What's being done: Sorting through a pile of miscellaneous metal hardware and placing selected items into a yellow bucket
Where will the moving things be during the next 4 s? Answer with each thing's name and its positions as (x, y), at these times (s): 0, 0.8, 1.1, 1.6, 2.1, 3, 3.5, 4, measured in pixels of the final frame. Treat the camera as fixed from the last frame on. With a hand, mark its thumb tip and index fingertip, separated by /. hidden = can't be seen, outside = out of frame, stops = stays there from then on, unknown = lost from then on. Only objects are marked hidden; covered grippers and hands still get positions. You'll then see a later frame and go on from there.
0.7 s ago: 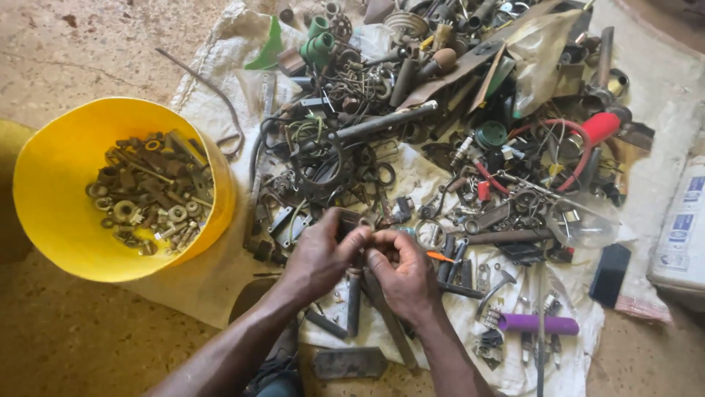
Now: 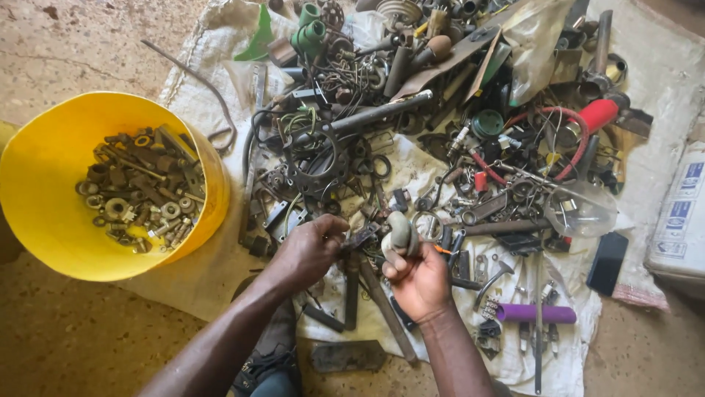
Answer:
thick grey metal ring piece: (399, 238) (223, 197) (125, 200) stops
small metal nut: hidden hidden (314, 210) (345, 225) hidden hidden hidden hidden
left hand: (341, 244)/(350, 233) (332, 219)/(331, 200) (324, 227)/(326, 204) (349, 237)/(354, 218) (391, 258)/(398, 228) (380, 257)/(386, 247) (379, 256)/(385, 246) (372, 217)/(403, 228)
right hand: (413, 238)/(401, 234) (254, 207)/(273, 157) (354, 237)/(351, 213) (450, 233)/(442, 219) (480, 221)/(482, 209) (504, 183)/(504, 174) (480, 172)/(479, 169) (381, 238)/(372, 230)

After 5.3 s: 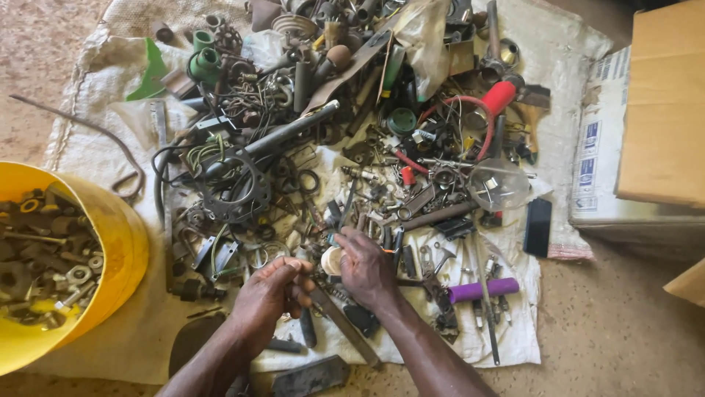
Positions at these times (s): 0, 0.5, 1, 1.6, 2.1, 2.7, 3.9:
small steel bolt: hidden hidden hidden hidden (399, 224) (400, 225) (292, 281)
right hand: (347, 255)/(336, 234) (357, 229)/(363, 220) (359, 215)/(359, 199) (362, 213)/(359, 197) (400, 228)/(400, 226) (404, 233)/(398, 213) (353, 236)/(349, 224)

